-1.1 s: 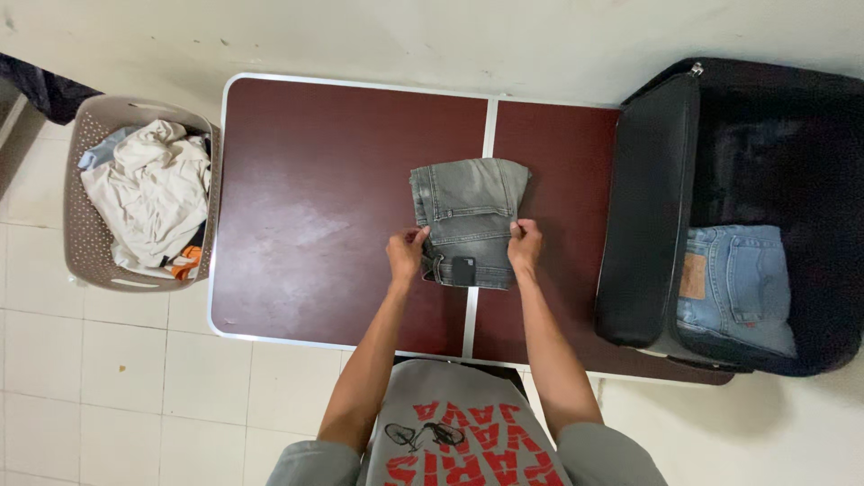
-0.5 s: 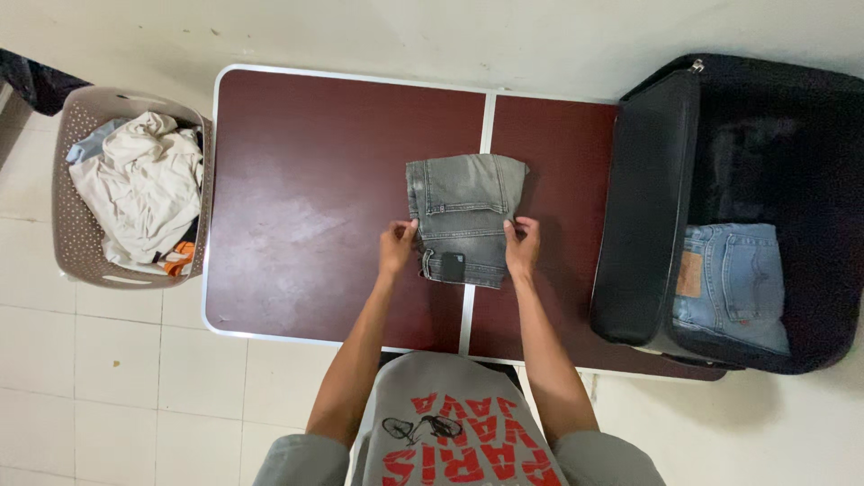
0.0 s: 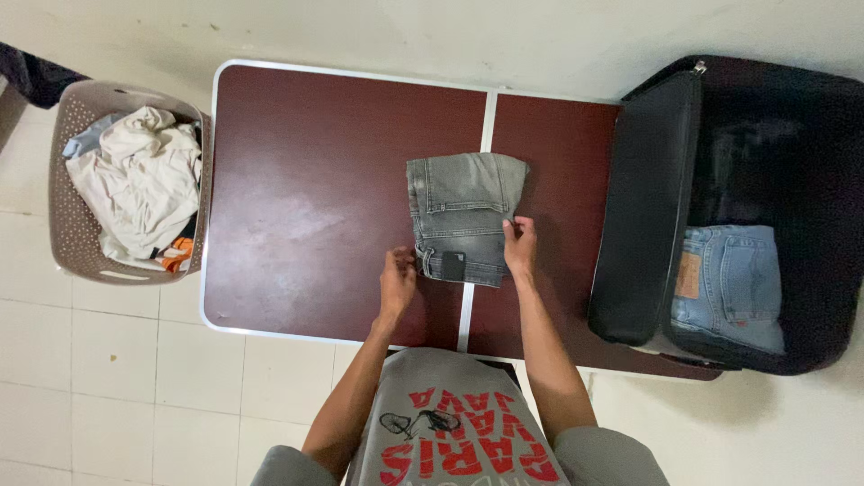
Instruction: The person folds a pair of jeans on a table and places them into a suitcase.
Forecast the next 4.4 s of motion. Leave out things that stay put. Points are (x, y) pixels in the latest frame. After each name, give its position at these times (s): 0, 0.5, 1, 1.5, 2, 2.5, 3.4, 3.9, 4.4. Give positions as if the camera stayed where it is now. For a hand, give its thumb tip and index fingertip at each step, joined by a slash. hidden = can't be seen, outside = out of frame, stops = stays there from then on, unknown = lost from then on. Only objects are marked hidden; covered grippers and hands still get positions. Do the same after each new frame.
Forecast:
folded grey jeans: (464, 216) (464, 216) (464, 216) (464, 216) (464, 216) (463, 220) (453, 226) (444, 232) (447, 233)
left hand: (410, 267)/(404, 251) (423, 278)/(419, 263) (429, 266)/(424, 269) (425, 262)/(426, 268) (440, 280)/(427, 286) (441, 272)/(442, 280) (399, 240)/(393, 242) (399, 228)/(387, 226) (392, 217)/(391, 225)
right hand: (505, 222)/(515, 220) (507, 225)/(517, 222) (508, 225)/(519, 223) (506, 227)/(518, 224) (483, 184)/(494, 163) (480, 163)/(473, 149) (486, 192)/(501, 195) (484, 214)/(498, 195) (497, 223)/(510, 202)

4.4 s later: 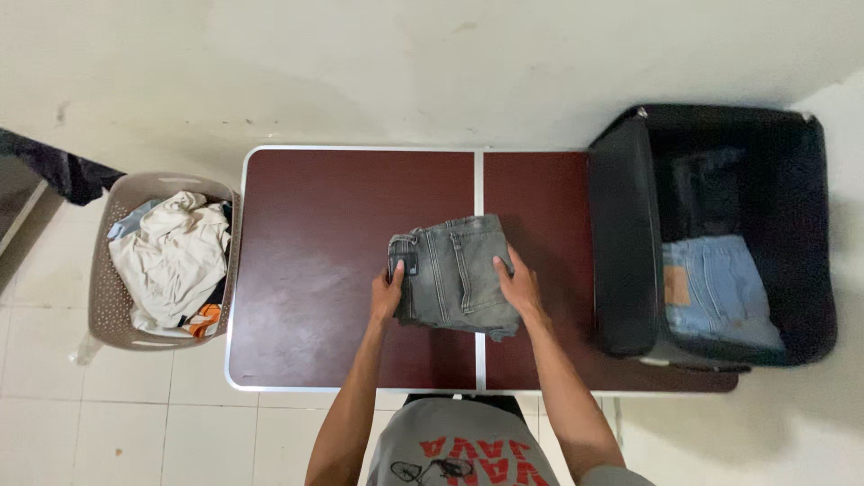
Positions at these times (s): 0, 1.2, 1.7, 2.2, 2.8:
folded grey jeans: (452, 274) (689, 258) (713, 270) (699, 268) (714, 269)
left hand: (401, 264)/(400, 271) (626, 230)/(607, 222) (656, 244)/(631, 230) (644, 264)/(618, 233) (713, 281)/(694, 242)
right hand: (497, 260)/(507, 241) (760, 249)/(766, 230) (780, 261)/(786, 249) (755, 267)/(768, 255) (739, 334)/(756, 318)

